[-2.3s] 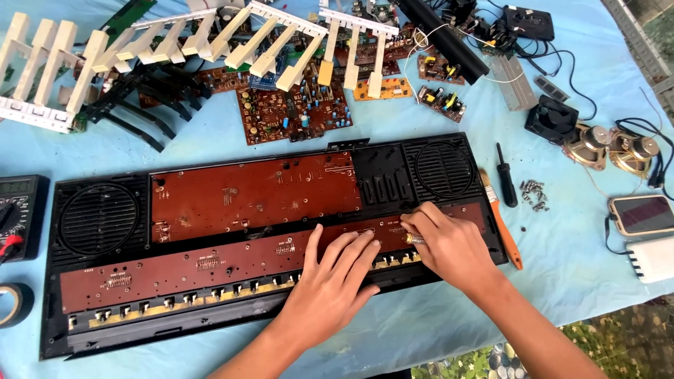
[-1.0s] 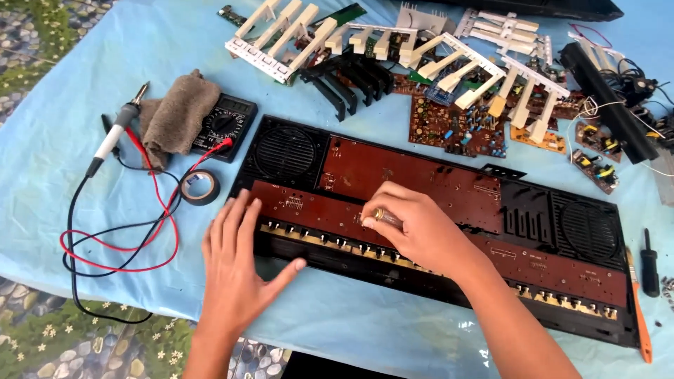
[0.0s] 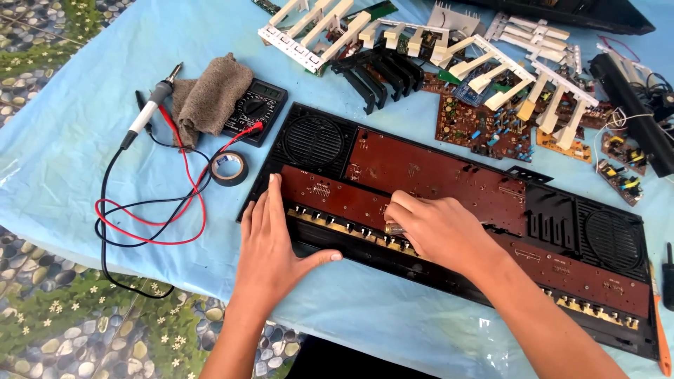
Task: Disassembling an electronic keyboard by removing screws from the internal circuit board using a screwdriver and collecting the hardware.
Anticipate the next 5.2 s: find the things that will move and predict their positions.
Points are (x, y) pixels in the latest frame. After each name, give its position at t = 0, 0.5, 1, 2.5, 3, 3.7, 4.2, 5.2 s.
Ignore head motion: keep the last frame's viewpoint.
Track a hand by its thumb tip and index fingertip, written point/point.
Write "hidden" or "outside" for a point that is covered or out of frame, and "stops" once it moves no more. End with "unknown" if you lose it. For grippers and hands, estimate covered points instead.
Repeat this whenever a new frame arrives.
clear-handled tester screwdriver: (394, 228) (398, 228) (411, 239) (428, 185) (428, 190) (409, 213) (436, 188) (422, 201)
right hand: (413, 222)/(400, 220) (411, 232)/(399, 223) (412, 244)/(391, 222) (462, 154)/(434, 187) (461, 163)/(428, 183) (415, 215)/(441, 207) (444, 199)/(433, 186) (425, 206)/(429, 205)

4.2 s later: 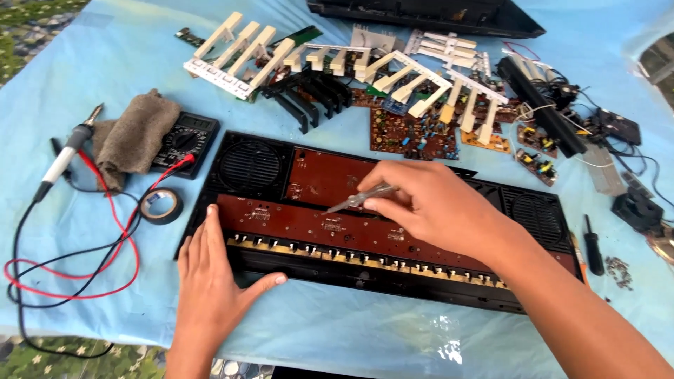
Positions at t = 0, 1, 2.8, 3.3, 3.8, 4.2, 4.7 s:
clear-handled tester screwdriver: (364, 197) (354, 211) (347, 212) (347, 214) (342, 208) (342, 212) hidden
right hand: (372, 206)/(362, 195) (356, 215)/(361, 213) (335, 202)/(350, 192) (349, 207)/(349, 202) (344, 213)/(341, 203) (345, 209)/(348, 205) (329, 211)/(359, 207)

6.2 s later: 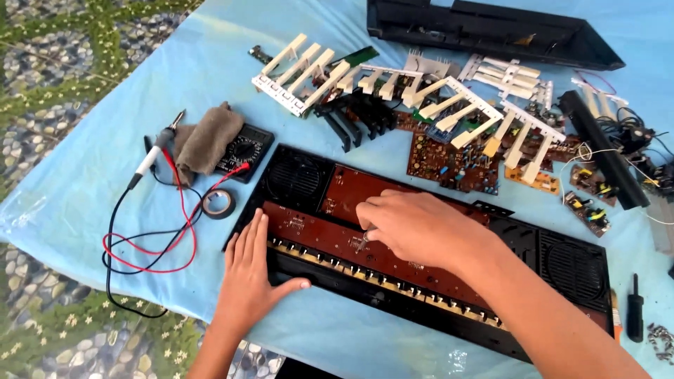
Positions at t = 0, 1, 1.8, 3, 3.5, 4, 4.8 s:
left hand: (311, 283)/(264, 216) (332, 301)/(310, 224) (345, 303)/(347, 231) (340, 301)/(343, 236) stops
right hand: (373, 240)/(382, 239) (364, 232)/(368, 225) (354, 225)/(356, 230) (368, 238)/(375, 247) (363, 239)/(370, 256) (362, 246)/(375, 263) (365, 219)/(382, 239)

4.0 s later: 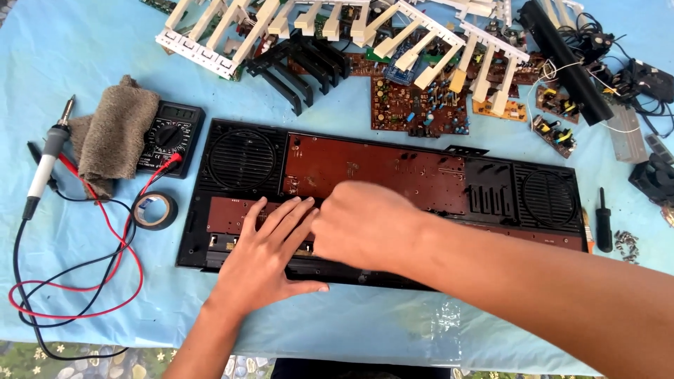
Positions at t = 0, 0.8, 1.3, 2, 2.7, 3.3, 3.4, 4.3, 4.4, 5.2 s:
left hand: (328, 289)/(317, 217) (329, 286)/(319, 215) (329, 287)/(316, 214) (330, 282)/(309, 224) (331, 287)/(314, 220) (332, 287)/(315, 221) (331, 288)/(314, 223) (329, 287)/(317, 217) (326, 285)/(318, 216) (331, 285)/(308, 232)
right hand: (343, 227)/(361, 244) (340, 195)/(365, 216) (330, 200)/(357, 219) (314, 219)/(333, 237) (341, 220)/(351, 240) (336, 217)/(348, 232) (338, 219)/(349, 234) (340, 227)/(354, 246) (336, 238)/(350, 254) (323, 238)/(326, 242)

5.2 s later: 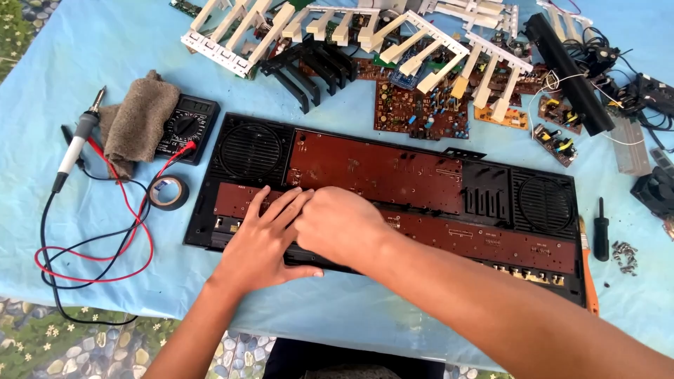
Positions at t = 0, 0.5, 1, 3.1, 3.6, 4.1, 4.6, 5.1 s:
left hand: (326, 273)/(307, 222) (328, 270)/(318, 204) (311, 241)/(321, 211) unknown
right hand: (320, 227)/(323, 232) (329, 257)/(300, 204) (305, 246)/(308, 242) unknown

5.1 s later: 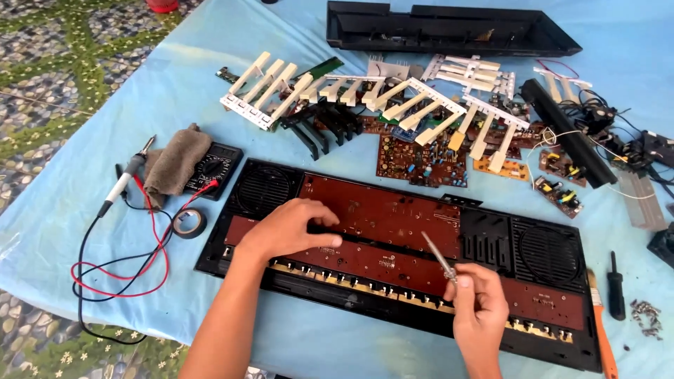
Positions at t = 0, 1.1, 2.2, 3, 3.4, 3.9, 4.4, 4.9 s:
clear-handled tester screwdriver: (444, 263) outside (653, 314) outside (615, 311) (362, 247) (348, 249) (373, 251)
left hand: (340, 242)/(335, 227) (312, 254)/(314, 239) (330, 233)/(321, 238) (332, 233)/(321, 240) (346, 232)/(321, 239) (339, 224)/(326, 242) stops
right hand: (464, 277)/(457, 268) outside (643, 315)/(648, 309) outside (558, 297)/(553, 297) (354, 264)/(352, 265) (346, 262)/(349, 261) (360, 263)/(357, 265)

